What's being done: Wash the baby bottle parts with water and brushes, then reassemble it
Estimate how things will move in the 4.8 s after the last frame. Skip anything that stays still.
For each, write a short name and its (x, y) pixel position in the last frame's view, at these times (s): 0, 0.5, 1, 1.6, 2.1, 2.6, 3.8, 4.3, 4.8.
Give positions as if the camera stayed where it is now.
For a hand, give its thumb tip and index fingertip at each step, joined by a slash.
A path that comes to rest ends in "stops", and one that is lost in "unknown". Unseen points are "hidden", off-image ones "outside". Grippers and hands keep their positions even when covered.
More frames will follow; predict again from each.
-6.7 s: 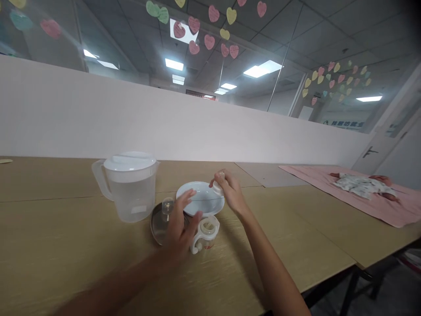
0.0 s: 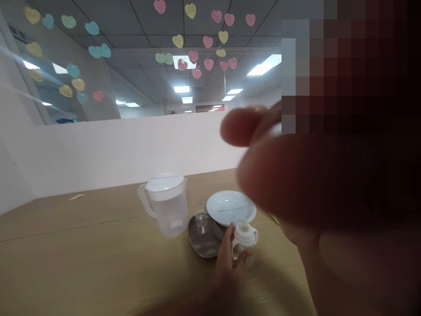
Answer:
baby bottle with white handles: hidden hidden (250, 243) (250, 243) (247, 243) (247, 243) (242, 238) stops
silicone bottle nipple: hidden hidden (249, 224) (249, 224) hidden hidden hidden hidden (238, 221)
clear bottle cap: (201, 221) (201, 221) (201, 221) (203, 206) (236, 221) (235, 220) (233, 221) (234, 220) (246, 203)

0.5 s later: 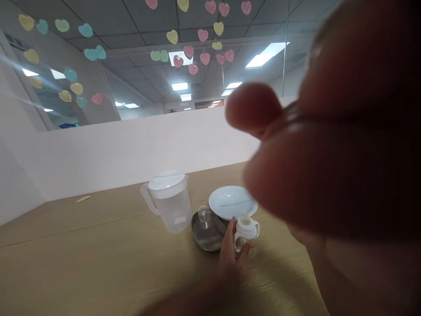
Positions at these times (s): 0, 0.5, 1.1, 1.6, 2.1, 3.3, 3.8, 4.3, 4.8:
baby bottle with white handles: hidden (249, 237) (249, 237) (247, 237) (246, 237) (241, 233) stops
silicone bottle nipple: hidden (247, 218) (247, 218) hidden hidden hidden hidden (239, 216) (239, 216)
clear bottle cap: (205, 216) (205, 216) (205, 204) (238, 216) (236, 216) (235, 216) (236, 216) (247, 198) (241, 206)

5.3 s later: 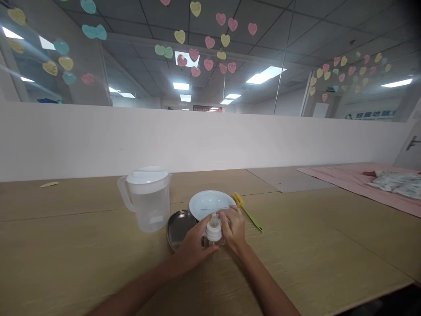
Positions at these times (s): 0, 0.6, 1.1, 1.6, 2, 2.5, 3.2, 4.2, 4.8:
white screw collar ring: (214, 230) (212, 229) (213, 230) (215, 227) (218, 210) (234, 191) (234, 200) (226, 203) (229, 203)
silicone bottle nipple: (214, 220) (214, 222) (214, 224) (217, 219) (221, 204) (241, 191) (236, 198) (231, 201) hidden
left hand: (219, 249)/(214, 214) (218, 253)/(210, 208) (219, 253)/(208, 207) (218, 252)/(209, 208) (218, 252)/(209, 209) (218, 253)/(211, 210) (218, 251)/(212, 211) stops
right hand: (220, 215)/(215, 219) (211, 232)/(209, 210) (217, 227)/(218, 202) (219, 226)/(214, 212) (215, 211)/(215, 201) (237, 189)/(237, 185) (231, 196)/(235, 194) (228, 197)/(229, 198) (233, 196)/(231, 201)

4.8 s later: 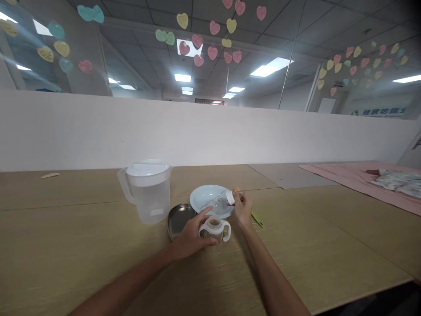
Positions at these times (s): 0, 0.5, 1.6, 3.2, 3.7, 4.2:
white screw collar ring: (230, 197) (227, 199) (224, 197) (206, 211) stops
left hand: (218, 245)/(214, 207) (220, 245)/(215, 207) (231, 206)/(235, 188) (201, 193)/(200, 189) (129, 165)/(124, 170) (151, 169)/(144, 161)
right hand: (234, 190)/(232, 196) (232, 193)/(229, 198) (232, 194)/(230, 189) (229, 197)/(230, 199) (237, 199)/(234, 194) unknown

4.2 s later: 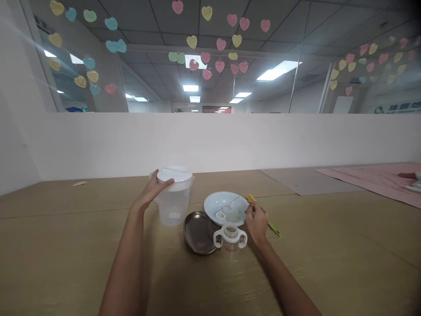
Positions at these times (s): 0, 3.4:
translucent lidded water pitcher: (173, 196) (199, 192)
left hand: (170, 176)/(162, 169) (218, 221)/(222, 176)

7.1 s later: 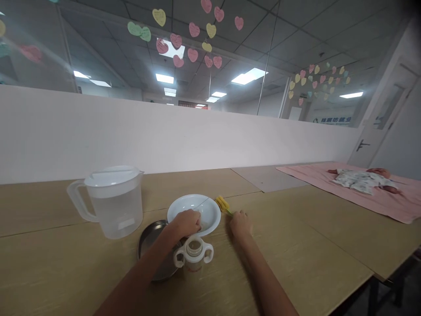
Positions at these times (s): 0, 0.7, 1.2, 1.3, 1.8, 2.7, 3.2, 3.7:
silicone bottle nipple: hidden hidden (195, 188) (194, 189) (193, 188) (196, 185) (182, 179) (189, 179)
yellow sponge brush with green handle: (229, 212) (234, 199) (215, 199) (215, 199) (216, 198) (216, 199) (205, 206) (205, 205)
left hand: (197, 227)/(198, 228) (202, 227)/(198, 228) (192, 193)/(195, 193) (194, 195)/(197, 191) (197, 190)/(198, 190) (197, 187)/(199, 188) (183, 180)/(187, 179) (186, 181)/(191, 180)
right hand: (238, 219)/(235, 219) (237, 206)/(235, 205) (221, 210)/(219, 206) (220, 211)/(218, 206) (221, 212)/(218, 206) (221, 213)/(220, 207) (214, 217)/(210, 212) (214, 217)/(211, 210)

